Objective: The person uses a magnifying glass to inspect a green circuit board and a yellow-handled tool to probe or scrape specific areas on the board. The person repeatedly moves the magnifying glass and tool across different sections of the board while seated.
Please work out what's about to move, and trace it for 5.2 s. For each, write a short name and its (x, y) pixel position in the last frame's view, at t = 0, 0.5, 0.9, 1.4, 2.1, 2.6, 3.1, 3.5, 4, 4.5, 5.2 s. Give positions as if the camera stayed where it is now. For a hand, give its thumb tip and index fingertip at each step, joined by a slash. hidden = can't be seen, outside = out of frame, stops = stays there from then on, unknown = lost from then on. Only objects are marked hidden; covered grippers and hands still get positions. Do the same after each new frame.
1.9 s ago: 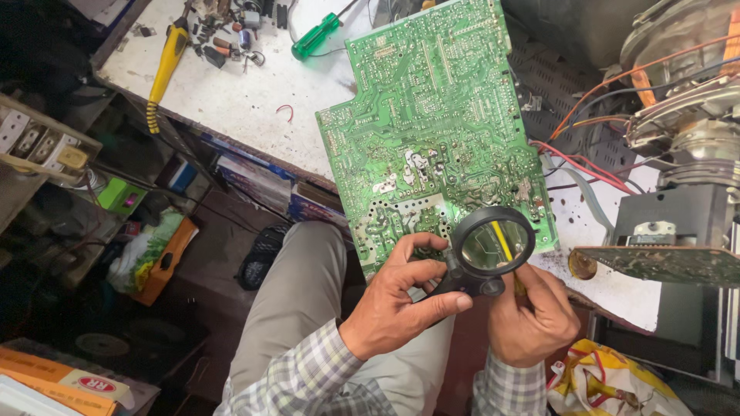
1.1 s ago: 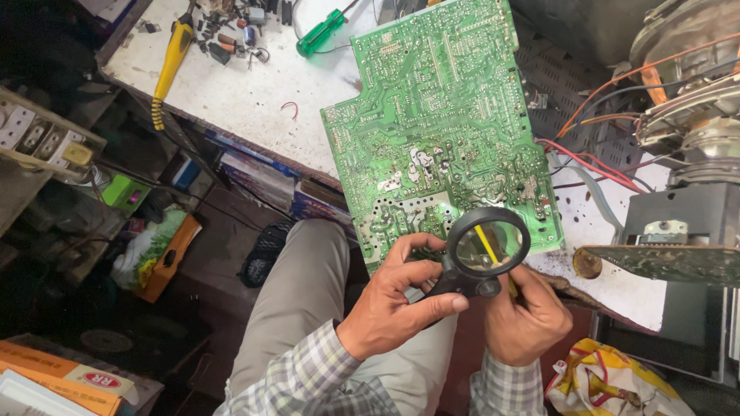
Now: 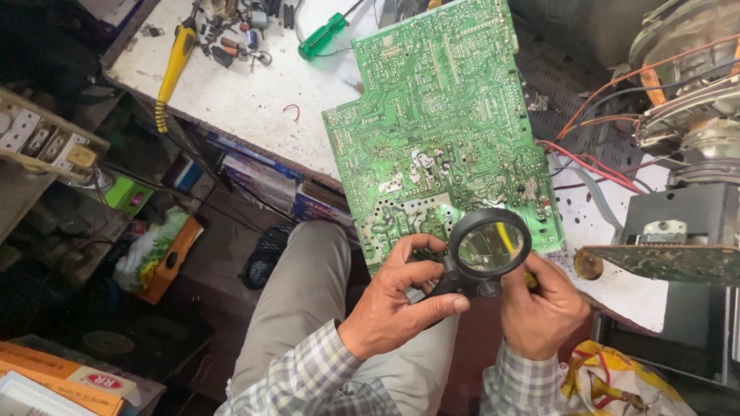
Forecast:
black magnifying glass: (484, 251) (485, 253) (483, 253) (485, 255) (481, 255) (267, 243) (154, 285) (108, 282) (478, 256) (491, 265) (494, 274)
small thin yellow screwdriver: (523, 268) (538, 277) (578, 262) (503, 275) (575, 236) hidden hidden hidden (574, 241) stops
yellow soldering iron: (182, 47) (182, 47) (182, 47) (182, 47) (182, 47) (182, 47) (189, 36) (145, 100) (659, 402) (557, 357) (535, 350)
left hand: (461, 309)/(457, 284) (462, 311)/(457, 285) (461, 312)/(455, 286) (461, 315)/(456, 287) (453, 313)/(435, 293) (263, 287)/(279, 272) (165, 326)/(175, 305) (141, 329)/(147, 306) (452, 310)/(443, 284) (464, 317)/(457, 294) (467, 330)/(455, 303)
right hand: (508, 252)/(519, 245) (528, 257)/(533, 250) (586, 278)/(575, 277) (494, 266)/(509, 257) (580, 251)/(583, 264) (474, 283)/(483, 266) (199, 101)/(175, 55) (170, 139)/(193, 128) (697, 410)/(651, 379) (542, 356)/(562, 338) (520, 342)/(534, 321)

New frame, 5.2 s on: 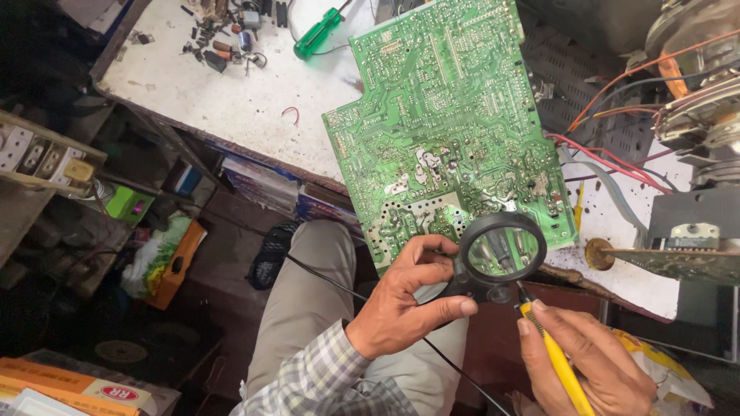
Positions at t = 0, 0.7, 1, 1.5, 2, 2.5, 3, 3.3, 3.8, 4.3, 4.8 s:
yellow soldering iron: (542, 332) (539, 331) (538, 334) (531, 336) (530, 336) (531, 336) (560, 331) (556, 328) (560, 330) (558, 329) (602, 295)
right hand: (526, 324)/(540, 301) (525, 320)/(539, 299) (525, 323)/(540, 303) (518, 323)/(531, 303) (514, 324)/(528, 302) (518, 322)/(533, 302) (548, 322)/(555, 302) (547, 320)/(554, 305) (551, 319)/(558, 306) (550, 321)/(555, 302) (602, 277)/(591, 276)

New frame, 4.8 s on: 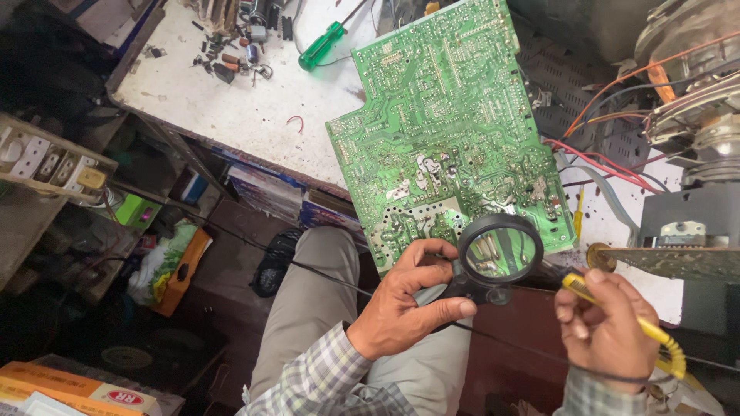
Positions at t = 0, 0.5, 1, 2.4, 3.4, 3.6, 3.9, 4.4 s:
yellow soldering iron: (598, 296) (598, 287) (598, 289) (603, 304) (565, 328) (575, 330) (587, 330) (571, 326)
right hand: (599, 279)/(588, 278) (600, 269)/(585, 268) (598, 273)/(582, 271) (606, 286)/(590, 287) (552, 316)/(566, 299) (566, 318)/(576, 307) (581, 315)/(576, 310) (562, 315)/(569, 300)

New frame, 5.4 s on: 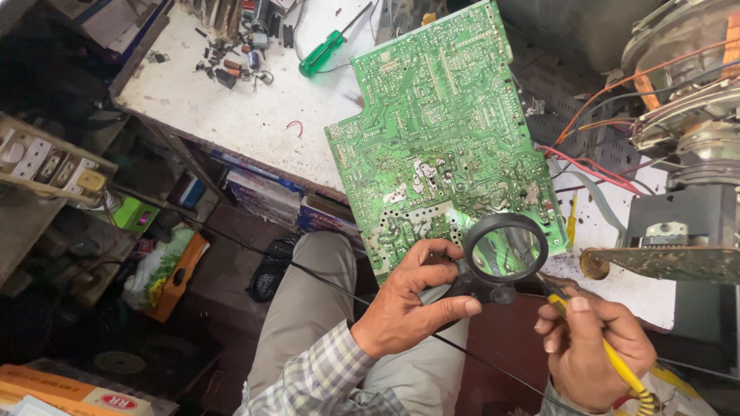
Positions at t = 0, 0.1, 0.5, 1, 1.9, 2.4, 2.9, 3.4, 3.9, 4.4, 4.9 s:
yellow soldering iron: (580, 324) (580, 322) (578, 320) (577, 322) (559, 320) (554, 320) (568, 329) (580, 339) (572, 335) (573, 329) (589, 336)
right hand: (579, 302)/(574, 309) (581, 301)/(574, 309) (580, 301)/(574, 300) (580, 302)/(572, 309) (550, 308)/(552, 302) (544, 306)/(547, 300) (564, 314)/(562, 308) (583, 325)/(577, 320) (570, 320)/(565, 319) (561, 319)/(565, 304) (578, 322)/(577, 316)

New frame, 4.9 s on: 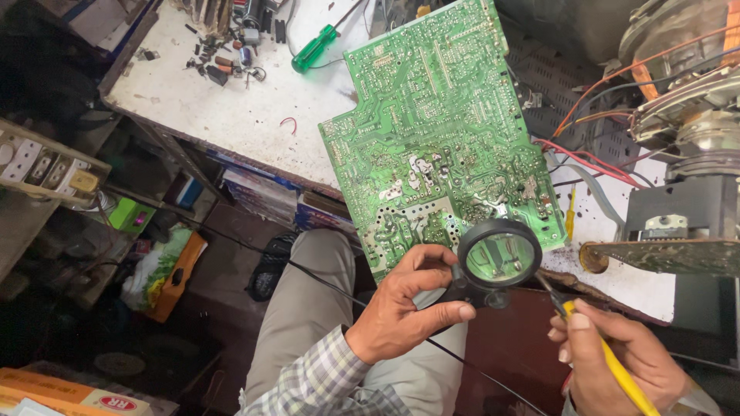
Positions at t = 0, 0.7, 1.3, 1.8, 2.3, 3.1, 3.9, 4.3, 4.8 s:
black magnifying glass: (494, 261) (493, 261) (492, 262) (490, 263) (488, 267) (490, 270) (476, 268) (483, 271) (483, 271)
small thin yellow screwdriver: (569, 215) (569, 215) (569, 215) (569, 215) (569, 215) (569, 215) (573, 229) (536, 295) (507, 293)
yellow soldering iron: (591, 332) (577, 329) (580, 331) (582, 337) (577, 344) (616, 351) (583, 252) (586, 342) (551, 325)
right hand: (580, 317)/(578, 311) (569, 314)/(567, 308) (579, 316)/(573, 315) (584, 321)/(576, 321) (574, 330)/(568, 327) (618, 332)/(610, 332) (570, 224)/(585, 223) (546, 313)/(583, 316) (507, 293)/(553, 299)

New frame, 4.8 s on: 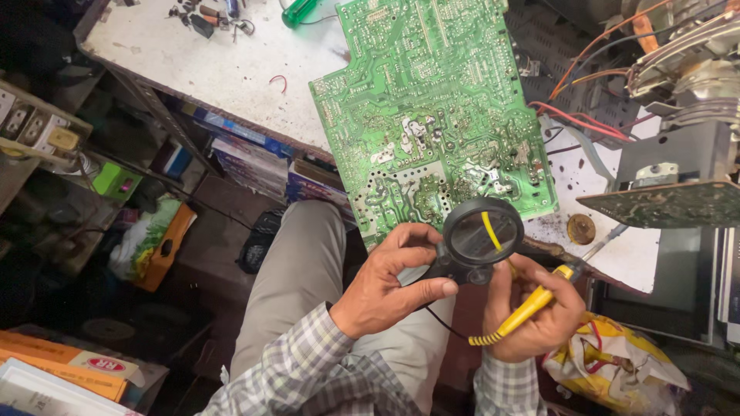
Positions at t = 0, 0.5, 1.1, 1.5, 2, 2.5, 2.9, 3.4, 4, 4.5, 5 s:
small thin yellow screwdriver: (504, 257) (507, 256) (508, 253) (511, 254) (515, 255) (501, 255) (502, 254) (515, 251) (557, 189) (544, 180) hidden
yellow soldering iron: (542, 296) (541, 294) (535, 292) (542, 298) (552, 300) (546, 294) (543, 293) (562, 307) (585, 246) (653, 348) (562, 311)
right hand: (500, 265)/(545, 270) (500, 265)/(542, 271) (500, 260)/(538, 270) (505, 263)/(543, 274) (512, 266)/(557, 278) (506, 264)/(548, 272) (507, 266)/(546, 273) (534, 273)/(570, 293) (574, 224)/(587, 230) (644, 302)/(610, 310) (555, 304)/(558, 284)

